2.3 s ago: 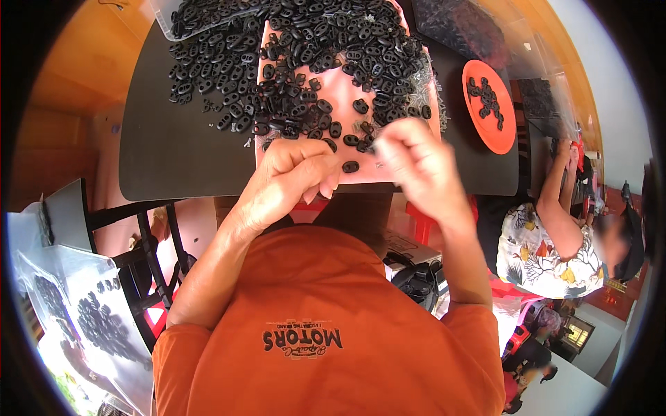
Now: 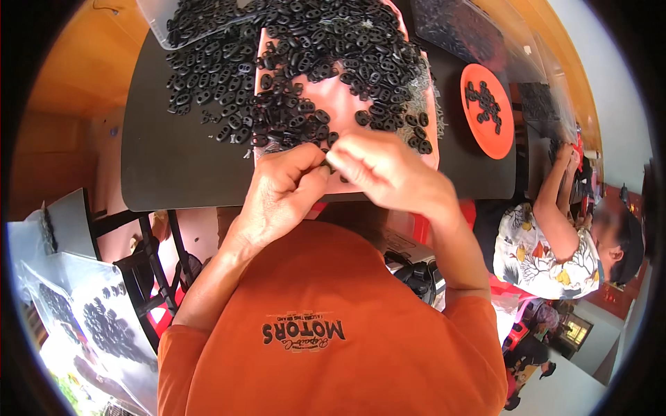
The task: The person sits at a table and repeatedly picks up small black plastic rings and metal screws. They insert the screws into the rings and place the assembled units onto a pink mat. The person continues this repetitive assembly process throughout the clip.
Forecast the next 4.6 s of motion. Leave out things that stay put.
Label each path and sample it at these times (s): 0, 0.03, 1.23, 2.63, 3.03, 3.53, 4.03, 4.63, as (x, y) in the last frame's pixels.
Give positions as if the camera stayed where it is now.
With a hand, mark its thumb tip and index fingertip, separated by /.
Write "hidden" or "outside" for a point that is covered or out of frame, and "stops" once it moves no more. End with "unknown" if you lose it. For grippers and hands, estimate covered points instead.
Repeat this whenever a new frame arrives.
black plastic cord-lock plunger: (329, 165) (331, 163) (339, 169) (327, 154) (335, 156) (338, 156) (336, 154) (326, 154)
small metal spring: hidden hidden hidden hidden hidden hidden (338, 89) (332, 136)
left hand: (319, 171)/(320, 180) (318, 170)/(318, 181) (326, 170)/(320, 178) (316, 153)/(319, 170) (321, 159)/(322, 174) (323, 159)/(323, 173) (323, 157)/(328, 169) (318, 155)/(325, 168)
right hand: (338, 152)/(345, 150) (340, 144)/(345, 143) (327, 67)/(333, 63) (336, 105)/(327, 90) (351, 76)/(343, 70) (323, 72)/(333, 67) (345, 92)/(337, 84) (335, 138)/(340, 139)

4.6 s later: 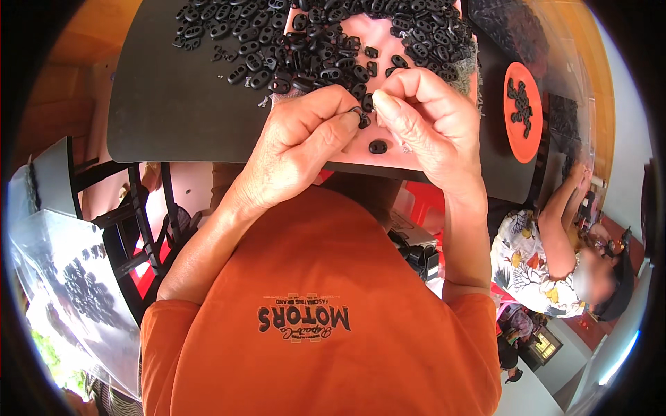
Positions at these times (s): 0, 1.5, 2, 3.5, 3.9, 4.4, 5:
black plastic cord-lock plunger: (360, 118) (360, 123) (369, 130) (365, 127) stops
small metal spring: (373, 98) (365, 119) hidden hidden hidden hidden hidden
left hand: (351, 117)/(354, 133) (348, 120)/(342, 140) (353, 128)/(350, 139) (349, 125)/(349, 137) (346, 125)/(344, 141) (350, 120)/(344, 141) (351, 122)/(352, 139)
right hand: (377, 101)/(380, 104) (372, 114)/(372, 114) (389, 50)/(389, 41) (413, 142)/(414, 132) (401, 64)/(402, 58) (391, 99)/(394, 114) (389, 103)/(390, 116)

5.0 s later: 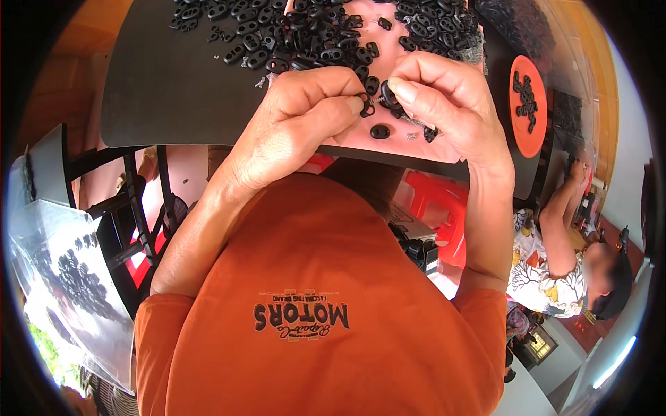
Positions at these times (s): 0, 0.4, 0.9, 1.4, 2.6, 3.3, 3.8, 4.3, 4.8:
black plastic cord-lock plunger: (366, 105) (368, 104) (363, 103) (366, 98) (370, 116) (375, 121) (369, 126) (368, 127) hidden
black oval cord-lock housing: (388, 95) (379, 98) (371, 99) (375, 96) (373, 117) (382, 125) (376, 130) (377, 130) hidden
left hand: (352, 104)/(353, 122) (355, 105)/(352, 124) (352, 103)/(344, 127) (354, 93)/(356, 122) (357, 109)/(342, 135) (365, 114)/(354, 135) (361, 122)/(359, 140) (360, 120)/(357, 139) (368, 124)/(351, 145)
right hand: (393, 85)/(393, 99) (383, 88)/(386, 104) (375, 93)/(378, 106) (353, 122)/(380, 81) (346, 137)/(390, 121) (357, 146)/(390, 115) (361, 139)/(386, 131) (398, 121)/(403, 121) (525, 102)/(515, 106)

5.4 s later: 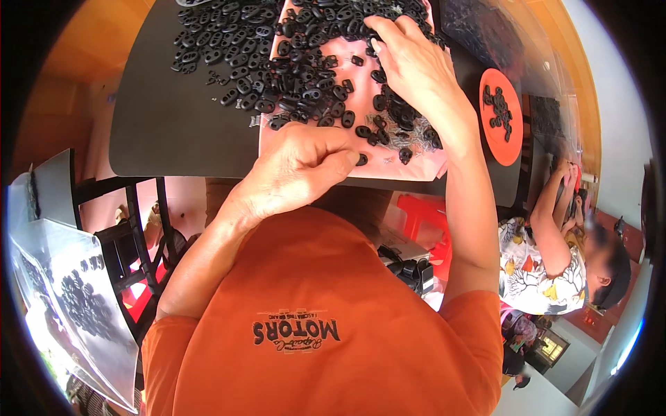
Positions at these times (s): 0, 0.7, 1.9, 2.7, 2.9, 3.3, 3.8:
black plastic cord-lock plunger: hidden hidden (370, 76) (354, 133) (350, 133) (334, 148) hidden
left hand: (349, 156)/(332, 174) (353, 156)/(329, 172) (350, 155)/(330, 170) (344, 136)/(339, 148) (339, 137)/(337, 151) (326, 137)/(325, 157) (329, 160)/(334, 168)
right hand: (384, 45)/(376, 29) (377, 62)/(367, 49) (384, 87)/(384, 80) (366, 138)/(373, 137) (358, 139)/(364, 139) (331, 164)/(360, 156) (340, 155)/(365, 159)

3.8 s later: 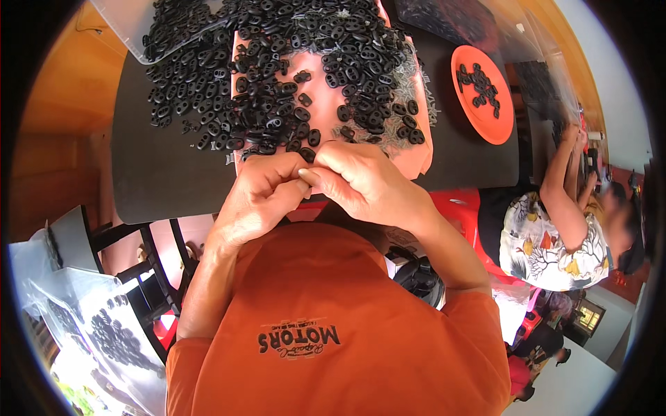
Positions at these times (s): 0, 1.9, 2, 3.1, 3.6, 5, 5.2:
black plastic cord-lock plunger: hidden (315, 161) (314, 162) (325, 133) (310, 117) (323, 117) (321, 119)
left hand: (301, 182)/(308, 189) (306, 165)/(298, 176) (305, 165)/(298, 177) (310, 138)/(333, 135) (300, 119)/(314, 132) (316, 122)/(326, 133) (316, 123)/(326, 131)
right hand: (307, 177)/(334, 175) (324, 69)/(325, 65) (319, 67)/(320, 62) (336, 133)/(337, 118) (340, 120)/(321, 108) (333, 102)/(337, 105) (326, 108)/(332, 111)

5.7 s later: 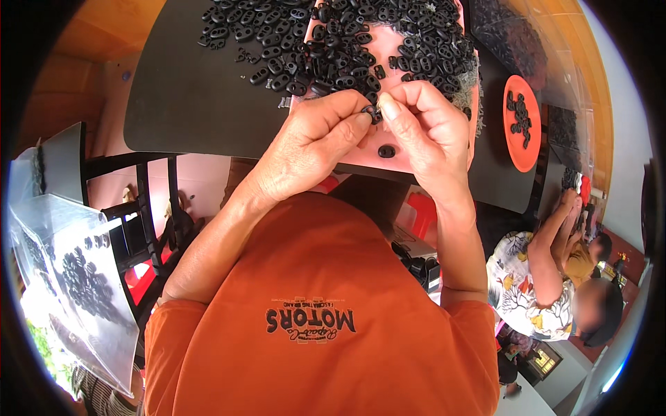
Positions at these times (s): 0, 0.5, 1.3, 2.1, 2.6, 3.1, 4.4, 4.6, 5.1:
black plastic cord-lock plunger: (371, 113) (373, 125) (372, 120) (370, 124) (368, 125) (366, 126) (359, 115) (362, 112) (369, 120)
black oval cord-lock housing: hidden hidden hidden hidden hidden hidden (381, 42) (391, 89) (388, 112)
left hand: (365, 118)/(370, 129) (362, 126)/(359, 141) (362, 119)/(369, 132) (360, 125)/(366, 137) (359, 127)/(357, 141) (360, 130)/(354, 142) (353, 117)/(357, 132) (352, 113)/(360, 126) (360, 117)/(353, 138)
right hand: (384, 103)/(384, 106) (382, 115)/(391, 118) (388, 116)/(394, 108) (377, 120)/(391, 130) (373, 117)/(386, 118) (377, 113)/(384, 119) (382, 45)/(393, 41) (391, 81)/(396, 95) (390, 98)/(400, 122)

